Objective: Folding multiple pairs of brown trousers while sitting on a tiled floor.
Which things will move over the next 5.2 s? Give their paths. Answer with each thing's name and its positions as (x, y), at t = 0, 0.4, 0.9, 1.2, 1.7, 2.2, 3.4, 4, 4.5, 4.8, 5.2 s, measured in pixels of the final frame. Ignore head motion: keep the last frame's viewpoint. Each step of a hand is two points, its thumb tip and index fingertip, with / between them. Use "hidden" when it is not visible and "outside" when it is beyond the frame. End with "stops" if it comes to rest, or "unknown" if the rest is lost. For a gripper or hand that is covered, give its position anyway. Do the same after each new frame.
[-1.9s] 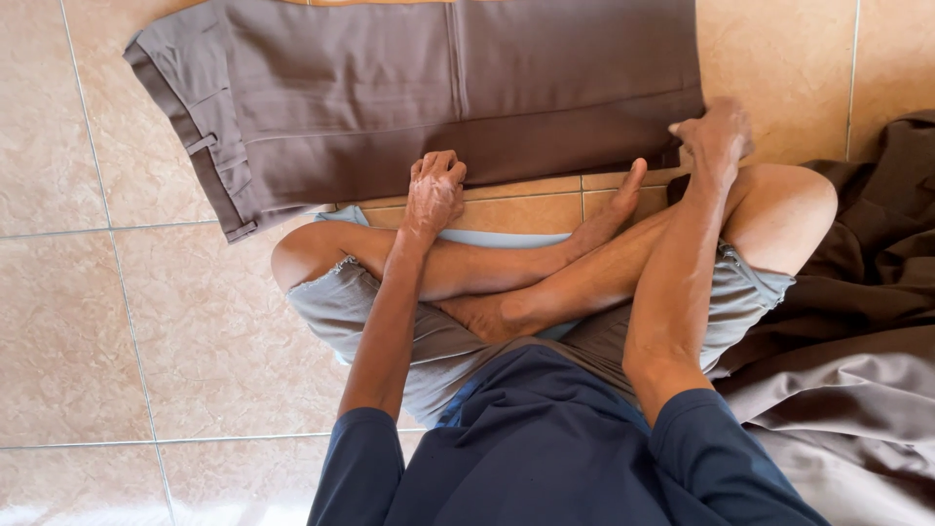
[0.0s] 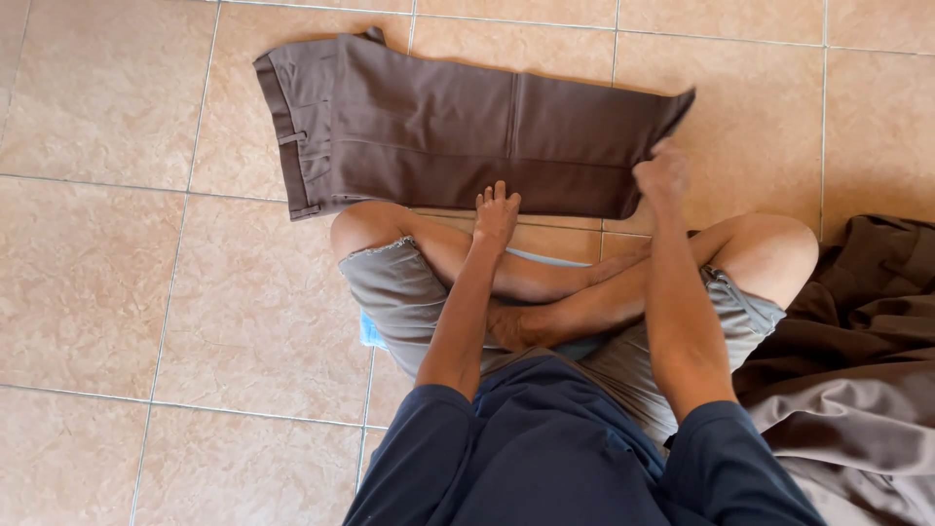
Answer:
brown trousers: (460, 134) (461, 138) (457, 145) (464, 152) (462, 147) (459, 142) (444, 145) (437, 146) (414, 151) (440, 158) (451, 134)
left hand: (510, 205)/(510, 206) (507, 212)/(503, 211) (504, 212)/(498, 211) (506, 216)/(502, 215) (507, 227)/(505, 219) (510, 227)/(508, 218) (551, 190)/(528, 184) (557, 190)/(539, 180) (433, 187)/(422, 183) (501, 201)/(491, 199) (492, 148)/(483, 141)
right hand: (656, 152)/(658, 155) (630, 176)/(653, 180) (618, 172)/(627, 186) (625, 164)/(632, 190) (635, 169)/(647, 179) (588, 181)/(606, 169) (576, 182)/(597, 182) (588, 157)/(595, 173) (534, 177)/(545, 179) (585, 184)/(610, 174) (635, 163)/(629, 181)

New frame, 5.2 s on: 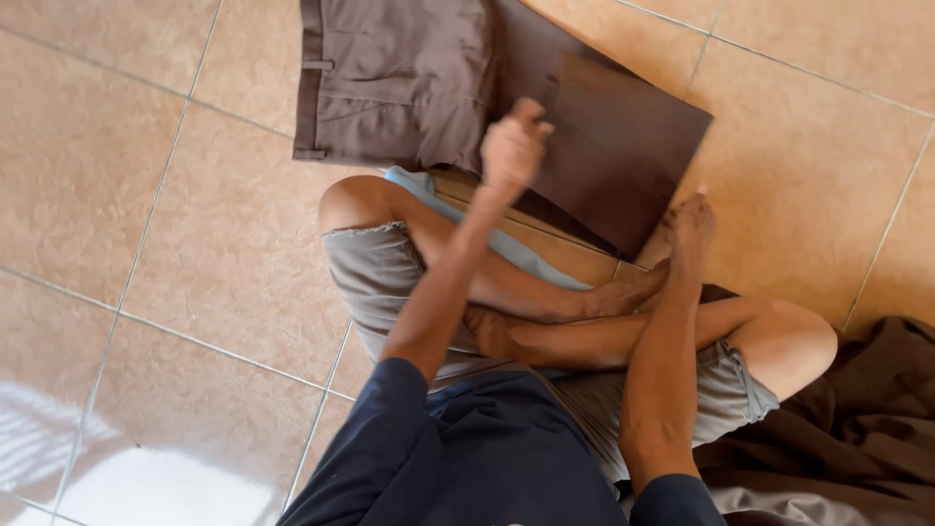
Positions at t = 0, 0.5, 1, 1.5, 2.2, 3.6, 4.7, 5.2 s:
brown trousers: (504, 99) (509, 110) (526, 116) (535, 111) (522, 106) (514, 110) (561, 144) (512, 100)
left hand: (546, 130)/(538, 119) (503, 171)/(493, 155) (521, 166)/(545, 141) (517, 169)/(547, 141) (519, 171)/(548, 142) (514, 173)/(534, 142) (558, 196)/(550, 183) (531, 193)/(539, 192)
right hand: (698, 192)/(682, 206) (681, 186)/(698, 190) (589, 185)/(619, 150) (656, 184)/(672, 167) (669, 175)/(691, 162) (692, 188)/(690, 192) (772, 164)/(782, 167) (524, 92)/(535, 87)

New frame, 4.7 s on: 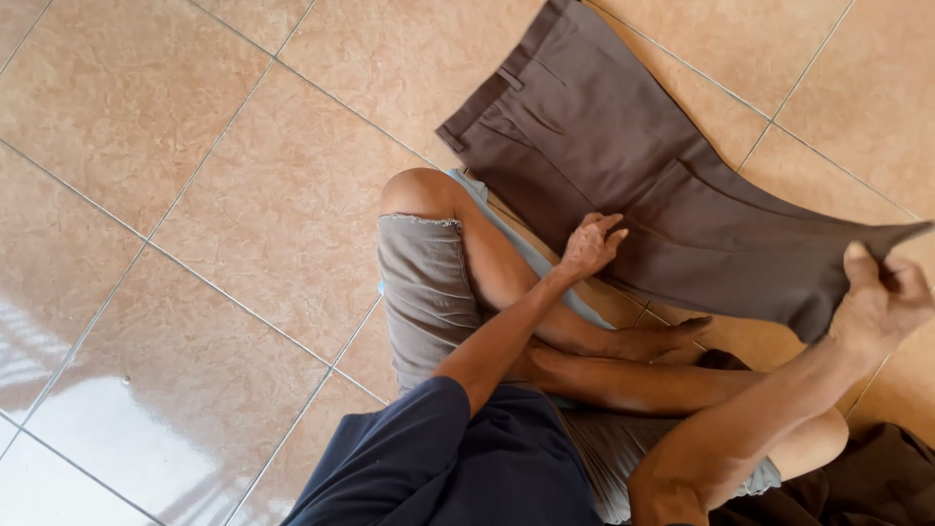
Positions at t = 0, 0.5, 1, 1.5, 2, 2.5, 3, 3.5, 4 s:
brown trousers: (643, 183) (600, 130) (625, 156) (654, 165) (664, 172) (687, 149) (691, 122) (656, 168) (659, 169)
left hand: (625, 231)/(617, 218) (590, 222)/(595, 224) (609, 258)/(616, 265) (594, 201)/(586, 171) (578, 163)/(563, 141) (670, 68)/(693, 52) (704, 201)/(720, 173) (596, 216)/(595, 208) (606, 235)/(603, 232)
right hand: (858, 250)/(868, 255) (625, 126)/(636, 123) (670, 240)/(696, 248) (659, 217)/(701, 214) (661, 224)/(707, 220) (661, 227)/(698, 224) (710, 250)/(693, 249) (673, 247)/(663, 266) (653, 254)/(669, 264)

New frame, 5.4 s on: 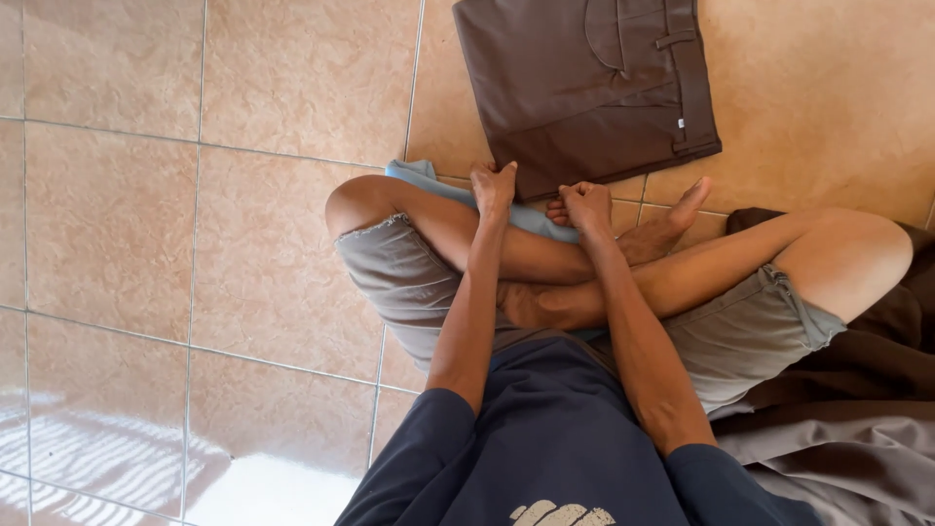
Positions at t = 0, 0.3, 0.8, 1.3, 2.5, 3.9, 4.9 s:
brown trousers: (592, 80) (582, 71) (559, 71) (538, 89) (552, 82) (555, 109) (550, 61)
left hand: (510, 164)/(497, 171) (514, 168)/(494, 167) (503, 126)/(480, 113) (568, 179)/(548, 160) (576, 199)/(574, 171) (608, 203)/(609, 178) (503, 34)/outside
right hand: (562, 186)/(558, 198) (643, 127)/(667, 116) (578, 182)/(599, 183) (647, 107)/(654, 119) (598, 169)/(616, 169) (648, 170)/(658, 164) (617, 88)/(657, 65)

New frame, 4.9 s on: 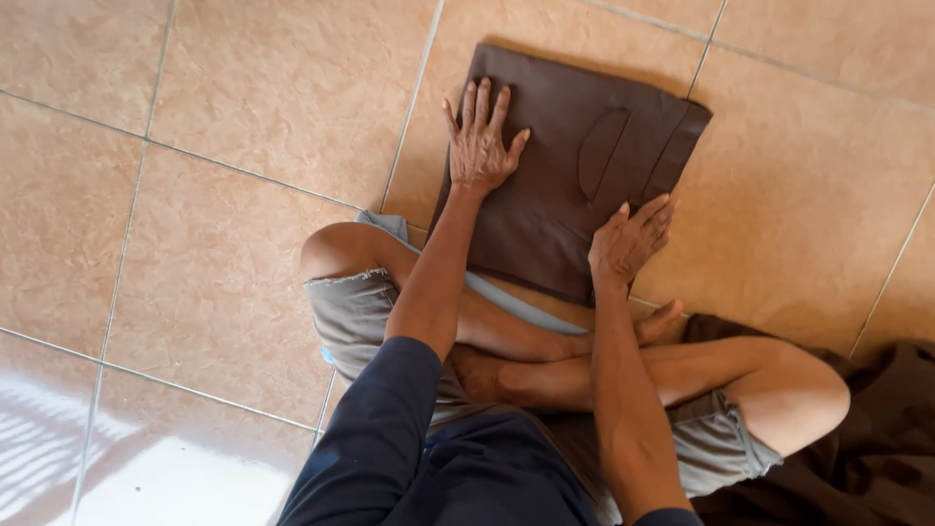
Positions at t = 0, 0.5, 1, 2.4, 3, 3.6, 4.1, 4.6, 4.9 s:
brown trousers: (567, 168) (569, 172) (570, 178) (570, 175) (550, 173) (172, 253) (85, 474) (197, 423) (208, 424)
left hand: (527, 131)/(504, 90) (522, 191)/(492, 149) (471, 183)/(449, 173) (478, 177)/(445, 157) (448, 178)/(434, 168) outside outside (182, 522)/outside (193, 514)/outside
right hand: (623, 208)/(665, 199) (628, 202)/(670, 191) (638, 229)/(661, 229) (646, 218)/(673, 221) (637, 178)/(656, 176) (213, 195)/(202, 197) (19, 451)/outside (251, 379)/(217, 367) (259, 378)/(228, 364)

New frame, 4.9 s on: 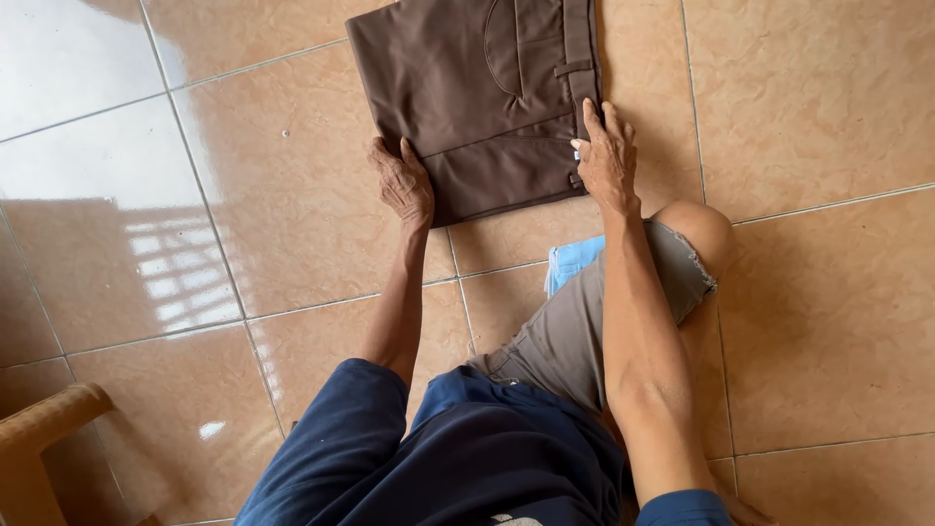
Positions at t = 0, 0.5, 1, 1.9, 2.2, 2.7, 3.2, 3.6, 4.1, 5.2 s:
brown trousers: (482, 99) (512, 104) stops
left hand: (406, 140)/(380, 139) (413, 144)/(377, 127) (830, 254)/(869, 211) outside outside outside outside outside outside (732, 445)/(746, 431)
right hand: (580, 142)/(587, 102) (609, 122)/(641, 90) outside outside outside outside outside outside outside outside

